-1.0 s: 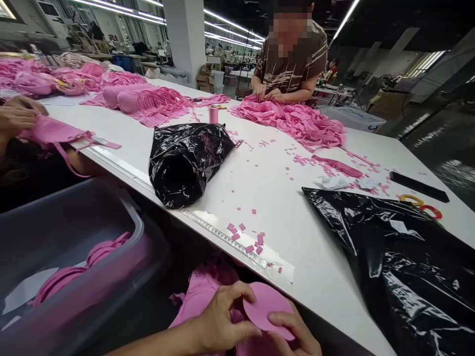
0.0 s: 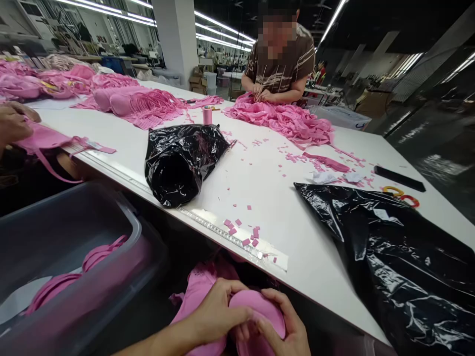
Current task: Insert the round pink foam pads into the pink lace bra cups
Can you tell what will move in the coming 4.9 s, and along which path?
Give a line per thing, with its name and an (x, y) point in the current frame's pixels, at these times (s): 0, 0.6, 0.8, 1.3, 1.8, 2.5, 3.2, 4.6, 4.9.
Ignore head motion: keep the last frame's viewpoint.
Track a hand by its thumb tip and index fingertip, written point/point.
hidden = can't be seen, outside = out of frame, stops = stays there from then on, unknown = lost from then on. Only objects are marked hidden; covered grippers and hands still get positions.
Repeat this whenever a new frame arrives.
round pink foam pad: (258, 311) (264, 296) (265, 295) (262, 291) (267, 301) (255, 309) (254, 308) (256, 301) (254, 299)
left hand: (255, 310)/(255, 302) (257, 324)/(260, 279) (256, 323)/(257, 281) (253, 296)/(254, 288) (266, 309)/(264, 295) (251, 308)/(250, 301) (250, 314)/(252, 303) (257, 313)/(258, 304) (257, 302)/(253, 301)
right hand: (261, 318)/(264, 296) (272, 312)/(269, 311) (275, 309)/(270, 313) (263, 316)/(264, 308) (270, 306)/(275, 285) (260, 310)/(257, 318) (262, 316)/(256, 321) (267, 306)/(269, 310) (263, 307)/(261, 307)

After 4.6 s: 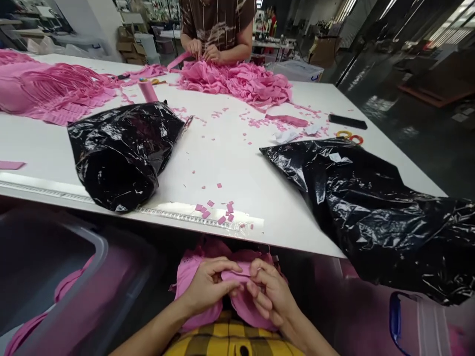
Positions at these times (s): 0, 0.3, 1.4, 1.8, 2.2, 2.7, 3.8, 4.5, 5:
round pink foam pad: (239, 274) (238, 273) (249, 298) hidden hidden hidden hidden hidden hidden
pink lace bra: (226, 295) (226, 295) (229, 283) (227, 282) (224, 281) stops
left hand: (241, 285)/(241, 276) (239, 275)/(237, 275) (237, 283)/(238, 289) (266, 299)/(268, 306) (271, 294)/(271, 295) (264, 302)/(270, 307) (252, 320)/(251, 290) (247, 320)/(249, 293) (252, 314)/(253, 291)
right hand: (249, 275)/(252, 276) (246, 277)/(245, 277) (264, 301)/(256, 309) (303, 315)/(292, 309) (300, 310)/(289, 307) (294, 310)/(282, 303) (258, 297)/(251, 296) (253, 305)/(250, 290) (263, 298)/(247, 288)

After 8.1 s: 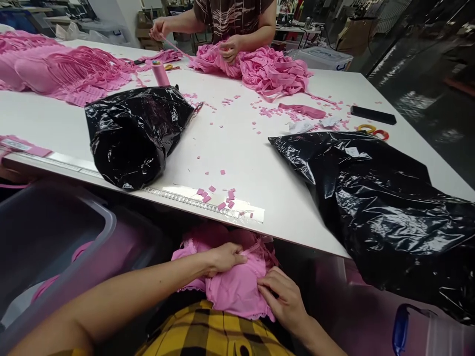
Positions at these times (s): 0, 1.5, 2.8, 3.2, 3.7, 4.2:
pink lace bra: (229, 282) (230, 276) (228, 278) (228, 279) (223, 276) (221, 276)
left hand: (252, 258)/(249, 259) (246, 268)/(251, 265) (244, 264)/(243, 249) (235, 266)/(226, 266) (244, 262)/(232, 260) (245, 263)/(233, 260)
right hand: (262, 283)/(256, 285) (256, 276)/(250, 260) (254, 271)/(248, 272) (265, 277)/(255, 273) (265, 277)/(269, 271) (262, 268)/(264, 275)

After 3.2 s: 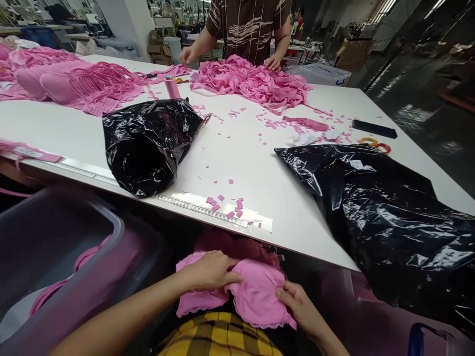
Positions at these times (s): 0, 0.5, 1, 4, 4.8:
pink lace bra: (236, 290) (230, 286) (228, 286) (227, 287) (231, 300)
left hand: (243, 277)/(233, 276) (252, 273)/(240, 270) (254, 273)/(242, 270) (263, 269)/(258, 272) (265, 282)/(253, 283)
right hand: (274, 289)/(263, 285) (273, 288)/(277, 283) (270, 279)/(272, 287) unknown

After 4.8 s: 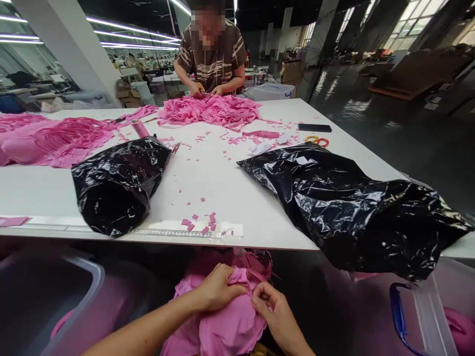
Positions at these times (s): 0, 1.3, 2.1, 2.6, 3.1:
pink lace bra: (219, 316) (229, 304) (224, 283) stops
left hand: (248, 289)/(238, 294) (177, 334)/(187, 305) (182, 269)/(185, 260) (215, 252)/(219, 247) (210, 274)/(223, 268)
right hand: (251, 296)/(254, 300) (281, 305)/(266, 291) (268, 278)/(268, 282) (233, 282)/(230, 277) (261, 243)/(259, 239)

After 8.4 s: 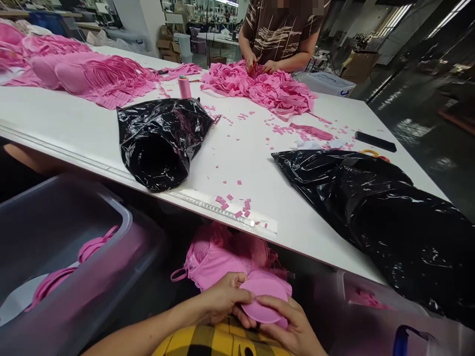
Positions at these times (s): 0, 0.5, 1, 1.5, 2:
round pink foam pad: (263, 300) (264, 283) (266, 275) (266, 267) (258, 267)
left hand: (260, 299)/(256, 291) (264, 306)/(259, 272) (257, 278)/(259, 283) (260, 264)/(257, 244) (258, 267)/(257, 269)
right hand: (262, 326)/(258, 300) (263, 290)/(259, 288) (262, 289)/(263, 280) (268, 265)/(277, 247) (260, 268)/(255, 266)

